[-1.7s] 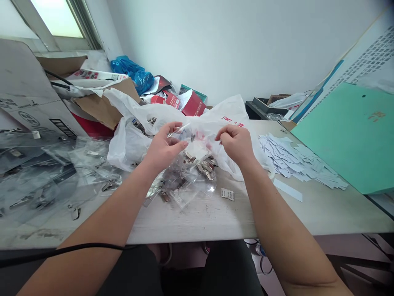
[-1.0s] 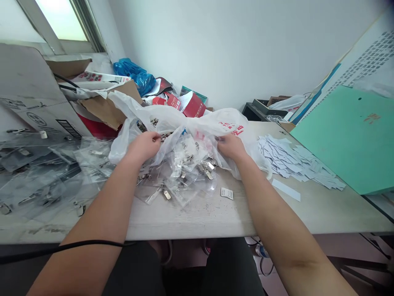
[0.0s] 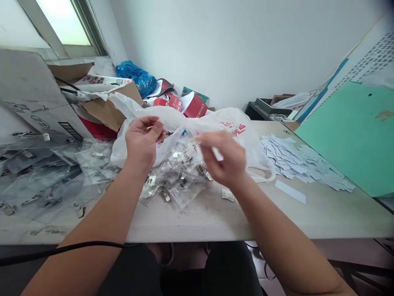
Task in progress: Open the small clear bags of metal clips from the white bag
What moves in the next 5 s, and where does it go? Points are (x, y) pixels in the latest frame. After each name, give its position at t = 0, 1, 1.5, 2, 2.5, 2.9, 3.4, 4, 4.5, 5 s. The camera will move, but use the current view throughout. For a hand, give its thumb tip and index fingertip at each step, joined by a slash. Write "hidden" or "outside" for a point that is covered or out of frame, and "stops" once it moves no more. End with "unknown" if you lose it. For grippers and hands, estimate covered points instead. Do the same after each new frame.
small clear plastic pouch: (206, 144) (182, 145) (185, 144) (195, 143) (196, 147) (196, 142) (195, 157) (193, 162) (193, 161) (192, 158)
small metal clip: (161, 132) (183, 135) (190, 137) (185, 140) (188, 145) (209, 133) (199, 150) (197, 152) (194, 150) (194, 150)
left hand: (165, 121)/(156, 121) (184, 133)/(176, 131) (178, 124)/(186, 133) (188, 136)/(186, 137) (191, 141)/(189, 143) (190, 141)/(184, 141) (198, 149)/(193, 149) (198, 153)/(194, 154) (198, 151)/(192, 151) (195, 152)/(191, 153)
right hand: (204, 148)/(193, 147) (194, 149)/(183, 145) (193, 143)/(186, 144) (206, 139)/(191, 145) (192, 147)/(190, 140) (206, 131)/(211, 137) (199, 149)/(204, 154) (200, 152)/(203, 157) (197, 144)/(197, 147) (191, 154)/(198, 148)

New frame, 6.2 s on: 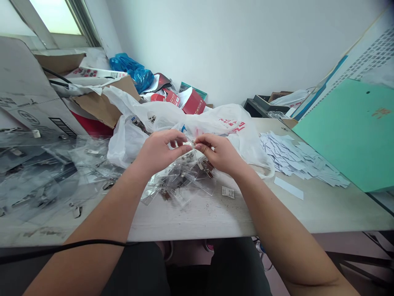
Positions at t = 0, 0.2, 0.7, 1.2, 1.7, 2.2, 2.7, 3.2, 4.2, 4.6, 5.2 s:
small clear plastic pouch: (191, 154) (191, 154) (194, 151) (204, 136) hidden hidden hidden hidden hidden hidden hidden
small metal clip: (193, 144) (193, 144) (196, 142) (200, 134) hidden hidden hidden hidden hidden hidden hidden
small clear plastic pouch: hidden hidden hidden hidden hidden hidden (283, 98) (172, 146) (184, 156) (188, 150) (191, 142)
small metal clip: hidden hidden hidden hidden hidden (162, 141) (158, 133) (174, 129) (188, 138) (197, 134) (195, 136)
left hand: (193, 148)/(186, 146) (193, 147)/(186, 147) (190, 144)/(190, 144) (187, 138)/(183, 134) (184, 136)/(181, 127) (165, 148)/(164, 144) (160, 134)/(160, 135) (175, 123)/(171, 127) (189, 134)/(184, 137) (193, 142)/(191, 132) (190, 140)/(188, 134)
right hand: (195, 146)/(195, 148) (195, 146)/(197, 149) (202, 143)/(202, 148) (228, 124)/(225, 125) (215, 136)/(216, 128) (226, 135)/(224, 138) (323, 107)/(305, 107) (191, 156)/(178, 157) (188, 145)/(186, 139) (199, 135)/(196, 139) (198, 139)/(196, 143)

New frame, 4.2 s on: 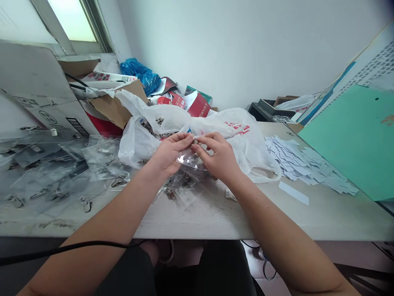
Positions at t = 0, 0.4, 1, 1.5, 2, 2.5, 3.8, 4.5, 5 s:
small clear plastic pouch: (190, 157) (194, 151) (197, 143) (198, 145) (197, 141) (202, 137) (199, 141) stops
small metal clip: (195, 140) (203, 136) (201, 137) (202, 141) (214, 143) (215, 143) (199, 139) stops
left hand: (195, 135)/(190, 139) (200, 144)/(197, 134) (196, 141)/(194, 136) (198, 145)/(200, 139) (197, 137)/(195, 133) (205, 140)/(196, 127) (197, 141)/(199, 136) stops
right hand: (194, 147)/(192, 140) (205, 137)/(202, 141) (204, 141)/(202, 144) (205, 143)/(198, 139) (206, 141)/(205, 143) (215, 129)/(216, 136) (197, 142)/(198, 152) (197, 144)/(198, 153) (199, 145)/(198, 151)

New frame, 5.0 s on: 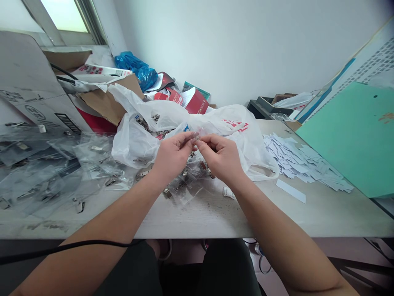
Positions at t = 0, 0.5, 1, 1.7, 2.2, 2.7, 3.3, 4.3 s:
small metal clip: (195, 138) (196, 138) (197, 138) (197, 137) (205, 149) (206, 149) (204, 150) hidden
left hand: (196, 142)/(198, 136) (196, 142)/(189, 142) (190, 144)/(189, 143) (192, 142)/(193, 146) (189, 142)/(197, 151) (190, 140)/(200, 142) (191, 140)/(202, 141) (167, 133)/(170, 131)
right hand: (197, 143)/(196, 150) (197, 143)/(196, 150) (192, 140)/(198, 150) (197, 135)/(205, 142) (199, 128)/(203, 144) (199, 138)/(207, 139) (199, 138)/(210, 139) (218, 136)/(216, 136)

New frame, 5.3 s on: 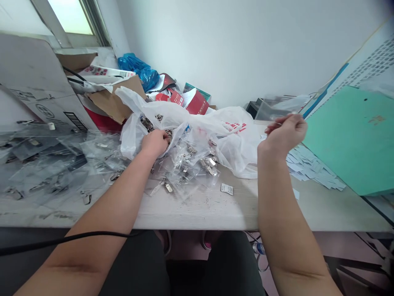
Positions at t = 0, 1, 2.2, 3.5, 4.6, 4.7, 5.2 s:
small clear plastic pouch: (271, 113) (195, 139) (206, 137) (196, 135) (196, 139) stops
small metal clip: (167, 136) (191, 133) (216, 134) (208, 148) (198, 141) stops
left hand: (168, 140)/(168, 141) (195, 128)/(189, 135) (198, 138)/(203, 131) (195, 135)/(190, 125) (196, 140)/(191, 139) stops
right hand: (303, 112)/(287, 120) (202, 134)/(202, 139) (221, 121)/(216, 126) (206, 130)/(203, 131) (198, 137)/(210, 137) stops

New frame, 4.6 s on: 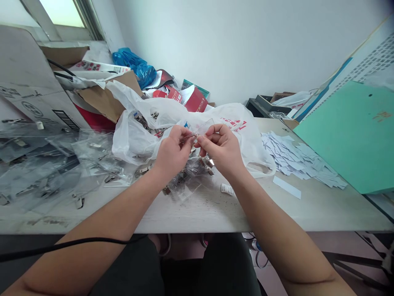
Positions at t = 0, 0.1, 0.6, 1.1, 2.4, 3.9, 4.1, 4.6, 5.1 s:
small metal clip: (196, 141) (196, 141) (196, 141) (206, 151) (201, 149) (204, 147) hidden hidden hidden
small metal clip: hidden hidden hidden hidden hidden hidden hidden (164, 135) (168, 125)
left hand: (194, 139)/(189, 138) (194, 139)/(189, 137) (192, 139)/(189, 138) (189, 141)/(197, 143) (180, 142)/(197, 137) (160, 132)/(163, 130) (165, 141)/(165, 136) (165, 138)/(164, 136) (170, 129)/(170, 127)
right hand: (196, 136)/(209, 136) (196, 136)/(209, 137) (197, 136)/(210, 136) (201, 130)/(214, 134) (196, 142)/(205, 115) (200, 141)/(201, 121) (202, 140)/(202, 125) (226, 133)/(225, 124) (222, 133)/(223, 134)

